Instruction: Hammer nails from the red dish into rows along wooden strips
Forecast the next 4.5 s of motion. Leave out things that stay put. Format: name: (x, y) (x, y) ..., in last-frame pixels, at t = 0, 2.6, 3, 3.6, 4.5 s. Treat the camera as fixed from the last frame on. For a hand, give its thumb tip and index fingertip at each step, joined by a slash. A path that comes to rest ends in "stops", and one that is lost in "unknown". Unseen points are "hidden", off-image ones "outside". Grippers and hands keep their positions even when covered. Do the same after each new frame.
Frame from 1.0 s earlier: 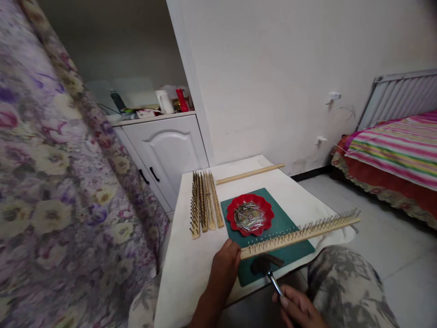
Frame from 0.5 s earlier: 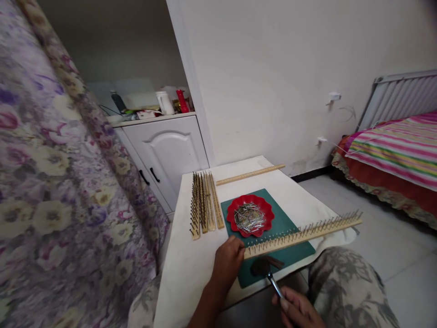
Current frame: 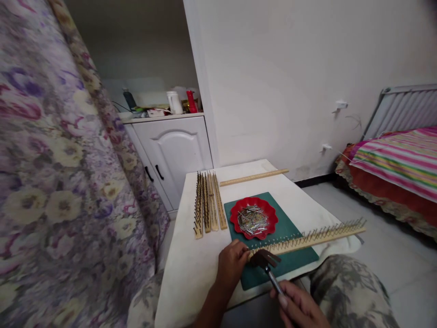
claw hammer: (268, 269) hidden (270, 277) (269, 277) (263, 258)
small steel nail: hidden hidden (236, 227) (247, 253) (248, 254)
left hand: (246, 253)/(248, 256) (252, 222)/(255, 224) (239, 228)/(237, 228) (246, 253)/(247, 256) (247, 256)/(251, 259)

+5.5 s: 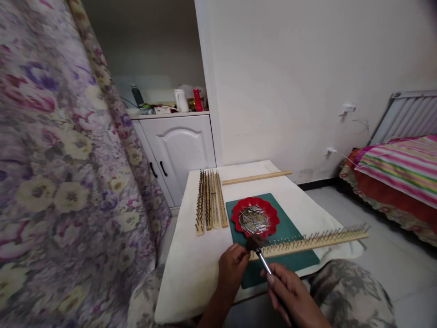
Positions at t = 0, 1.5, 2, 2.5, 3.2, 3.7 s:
claw hammer: (260, 254) hidden hidden (267, 278) (267, 279) hidden
small steel nail: hidden hidden (253, 210) (239, 241) (244, 249) (244, 252)
left hand: (247, 254)/(248, 262) (257, 220)/(259, 222) (252, 213)/(253, 214) (241, 241)/(240, 244) (243, 249)/(245, 252) (244, 252)/(246, 255)

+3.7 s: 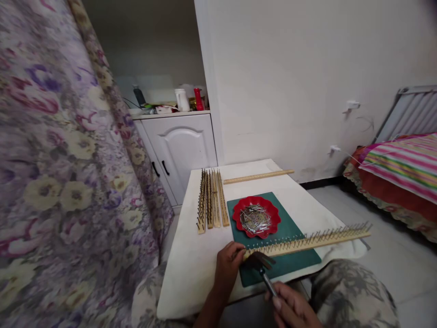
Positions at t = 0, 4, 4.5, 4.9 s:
small steel nail: hidden (249, 219) (251, 270) (259, 275)
left hand: (244, 251)/(246, 254) (248, 224)/(252, 222) (246, 271)/(250, 276) (255, 279)/(259, 283)

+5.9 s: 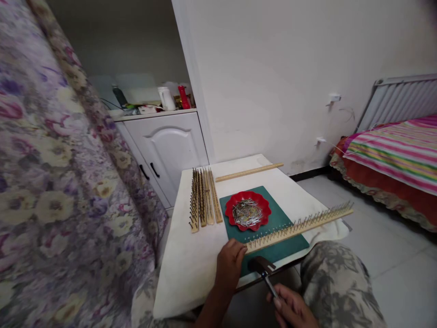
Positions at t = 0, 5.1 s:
left hand: (245, 247)/(248, 253) (245, 208)/(245, 208)
right hand: (274, 300)/(270, 307) (274, 290)/(272, 299)

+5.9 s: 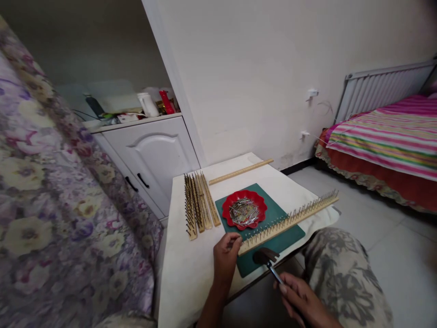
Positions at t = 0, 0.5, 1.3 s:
claw hammer: (270, 265) (270, 266) (253, 246)
left hand: (240, 239)/(241, 241) (241, 244)/(244, 247) (241, 248)/(245, 250)
right hand: (279, 284)/(277, 293) (278, 284)/(278, 293) (259, 261)/(262, 273)

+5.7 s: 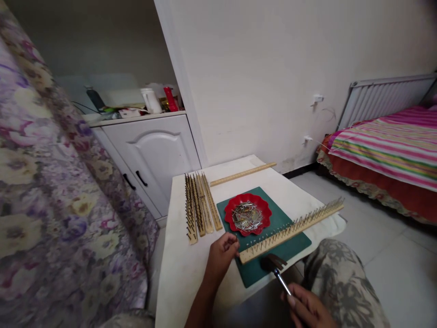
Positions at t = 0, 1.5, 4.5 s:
small steel nail: (237, 242) (248, 254) hidden
left hand: (239, 244)/(237, 245) (247, 255)/(249, 259) (251, 224)/(250, 226)

